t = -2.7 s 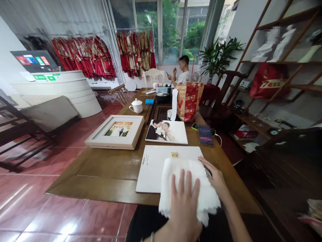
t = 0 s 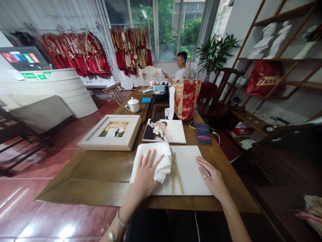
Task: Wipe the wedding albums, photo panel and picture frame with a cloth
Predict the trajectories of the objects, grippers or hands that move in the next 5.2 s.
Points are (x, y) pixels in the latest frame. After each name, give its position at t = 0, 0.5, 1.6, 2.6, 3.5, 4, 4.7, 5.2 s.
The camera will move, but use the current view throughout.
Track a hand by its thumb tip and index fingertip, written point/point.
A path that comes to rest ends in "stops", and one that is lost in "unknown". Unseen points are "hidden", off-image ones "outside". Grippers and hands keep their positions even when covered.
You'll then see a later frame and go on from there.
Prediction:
white cloth: (152, 161) (152, 162) (156, 152) (176, 157) (184, 171) (182, 160) (161, 152) (150, 179)
left hand: (157, 175)/(163, 156) (155, 175)/(163, 155) (159, 163)/(164, 149) (189, 173)/(186, 152) (200, 194)/(194, 164) (192, 165)/(194, 158) (168, 161)/(171, 148) (151, 201)/(164, 172)

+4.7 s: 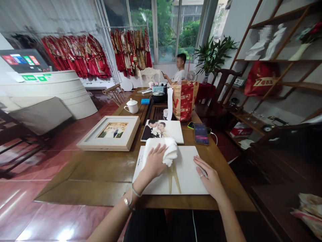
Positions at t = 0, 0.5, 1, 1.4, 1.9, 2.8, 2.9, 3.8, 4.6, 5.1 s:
white cloth: (159, 152) (148, 179) (154, 153) (153, 180) (151, 151) (156, 158) (158, 155) (169, 157) (181, 192) (176, 154)
left hand: (166, 161)/(169, 148) (149, 200)/(162, 172) (159, 165)/(161, 147) (154, 204)/(165, 171) (156, 162)/(160, 146) (164, 172)/(165, 152) (168, 169)/(167, 149) (181, 169)/(178, 150) (195, 226)/(195, 186) (186, 164)/(183, 149)

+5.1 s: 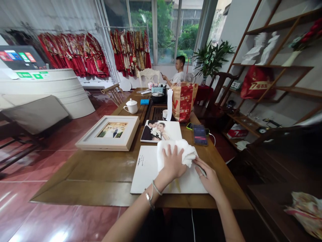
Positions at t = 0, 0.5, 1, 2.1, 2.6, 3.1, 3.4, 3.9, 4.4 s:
white cloth: (175, 155) (184, 187) (187, 155) (151, 159) (151, 168) (147, 162) (143, 180) (148, 152) (141, 182)
left hand: (186, 164)/(182, 149) (201, 215)/(195, 180) (198, 161)/(196, 151) (154, 169)/(162, 156) (152, 182)/(163, 162) (149, 175)/(158, 157) (147, 195)/(157, 173) (151, 161)/(156, 148) (142, 198)/(155, 175)

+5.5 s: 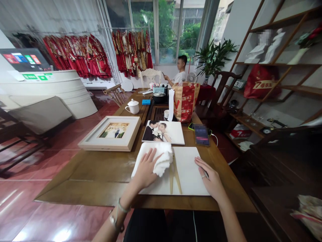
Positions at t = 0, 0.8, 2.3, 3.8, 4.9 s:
white cloth: (153, 159) (156, 176) (187, 156) (186, 180) (178, 192)
left hand: (156, 170)/(162, 155) (158, 194)/(168, 169) (199, 169)/(193, 151) (201, 202)/(197, 171) (190, 222)/(192, 185)
right hand: (199, 167)/(193, 160) (199, 168)/(193, 160) (202, 171)/(196, 166) (202, 173)/(194, 161) (200, 168)/(193, 161)

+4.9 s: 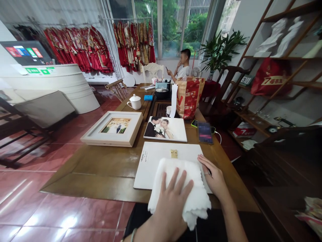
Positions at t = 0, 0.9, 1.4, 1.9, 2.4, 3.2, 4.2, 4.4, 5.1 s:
white cloth: (179, 189) (154, 184) (155, 150) (157, 177) (156, 149) (155, 158) (157, 160) (155, 150) (157, 167)
left hand: (191, 218)/(193, 183) (152, 205)/(173, 179) (161, 162)/(164, 145) (163, 195)/(167, 169) (163, 159)/(164, 143) (161, 168)/(163, 149) (166, 172)/(165, 152) (164, 162)/(166, 144) (169, 180)/(172, 161)

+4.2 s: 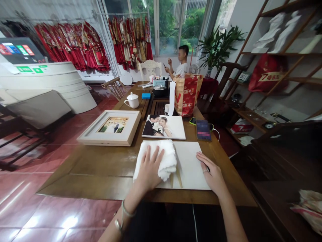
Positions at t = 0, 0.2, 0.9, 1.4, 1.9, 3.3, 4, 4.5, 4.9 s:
white cloth: (155, 159) (154, 148) (157, 166) (158, 153) (157, 166) (157, 153) (157, 156) (172, 149) (187, 149)
left hand: (165, 170)/(164, 151) (163, 160)/(164, 142) (168, 178)/(171, 159) (167, 167)/(171, 149) (165, 182)/(171, 159) (166, 165)/(166, 149) (165, 167)/(167, 150) (186, 160)/(182, 144) (202, 160)/(197, 145)

